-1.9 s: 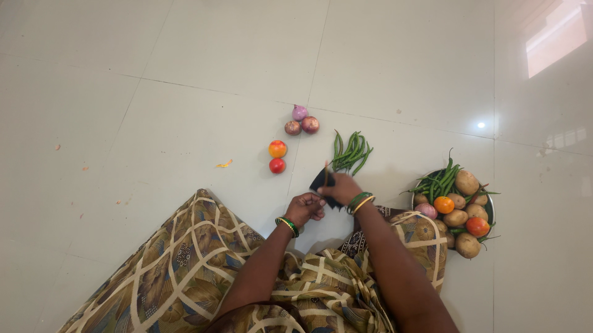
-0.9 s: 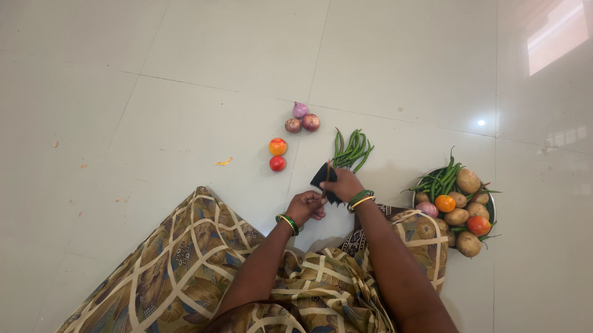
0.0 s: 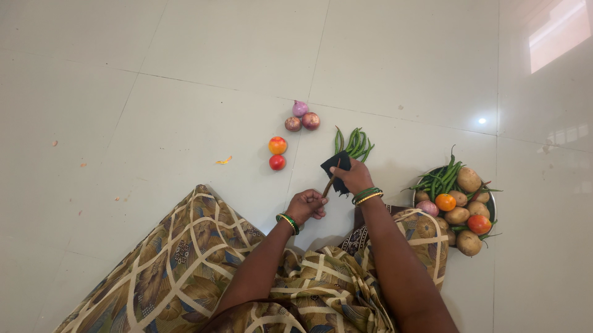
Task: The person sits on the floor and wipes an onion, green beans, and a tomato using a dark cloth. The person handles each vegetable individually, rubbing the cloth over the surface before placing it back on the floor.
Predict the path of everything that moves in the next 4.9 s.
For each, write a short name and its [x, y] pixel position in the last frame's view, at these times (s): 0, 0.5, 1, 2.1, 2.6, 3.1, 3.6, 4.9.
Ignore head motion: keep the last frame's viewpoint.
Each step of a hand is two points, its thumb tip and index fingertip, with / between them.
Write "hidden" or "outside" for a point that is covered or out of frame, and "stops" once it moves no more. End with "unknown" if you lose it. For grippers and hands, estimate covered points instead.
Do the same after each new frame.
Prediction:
dark cloth: [336, 169] [323, 176] [320, 182] [339, 162] [335, 164] [403, 140] [391, 140] [459, 185]
reddish-brown bean pod: [331, 180] [326, 175] [323, 174] [332, 175] [335, 167] [346, 147] [351, 137] [351, 137]
left hand: [325, 200]/[322, 202] [323, 199]/[321, 200] [324, 200]/[323, 200] [324, 194]/[321, 196] [322, 190]/[319, 192] [337, 166]/[331, 171] [336, 157]/[333, 156] [249, 196]/[248, 191]
right hand: [331, 170]/[334, 169] [322, 181]/[326, 176] [320, 188]/[321, 183] [333, 165]/[337, 162] [333, 165]/[338, 164] [402, 137]/[407, 131] [389, 136]/[393, 131] [461, 193]/[466, 184]

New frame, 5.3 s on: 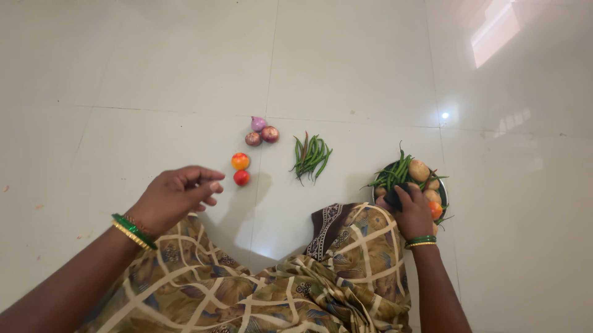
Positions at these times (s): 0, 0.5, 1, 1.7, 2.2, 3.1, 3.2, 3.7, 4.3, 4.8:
dark cloth: [397, 195] [393, 195] [423, 182] [436, 192] [385, 202] [308, 175] [305, 174] [308, 165] [300, 201] [291, 197]
small orange tomato: [405, 187] [410, 182] [415, 178] [414, 182] [362, 195] [307, 198] [303, 199] [290, 199] [275, 186] [276, 186]
left hand: [216, 184]/[223, 180] [256, 168]/[265, 164] [327, 206]/[328, 199] [284, 244]/[269, 206] [310, 257]/[316, 240] [304, 238]/[306, 237] [302, 236]/[303, 235] [293, 191]/[294, 186] [279, 184]/[274, 181] [281, 183]/[275, 181]
right hand: [395, 209]/[398, 188] [393, 206]/[396, 184] [410, 184]/[417, 169] [423, 198]/[425, 166] [370, 214]/[370, 180] [306, 180]/[304, 169] [302, 176]/[299, 167] [306, 164]/[311, 156] [316, 170]/[314, 165] [297, 202]/[294, 191]

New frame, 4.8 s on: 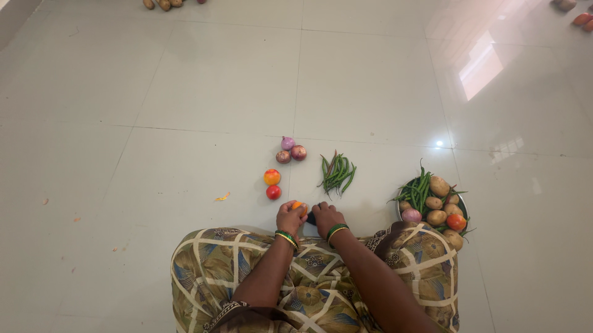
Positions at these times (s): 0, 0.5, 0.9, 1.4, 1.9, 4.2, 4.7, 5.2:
dark cloth: [312, 217] [317, 200] [319, 194] [318, 192] [317, 204] [312, 207] [290, 207] [285, 218]
small orange tomato: [297, 207] [304, 201] [319, 207] [315, 200] hidden hidden hidden hidden
left hand: [303, 204]/[296, 202] [307, 204]/[302, 192] [322, 214]/[321, 200] [318, 202]/[318, 194] [317, 202]/[321, 199] [308, 197]/[311, 196] [285, 200]/[286, 197] [278, 211]/[282, 210]
right hand: [319, 222]/[316, 212] [322, 198]/[319, 191] [325, 197]/[321, 194] [320, 198]/[322, 188] [326, 204]/[326, 191] unknown

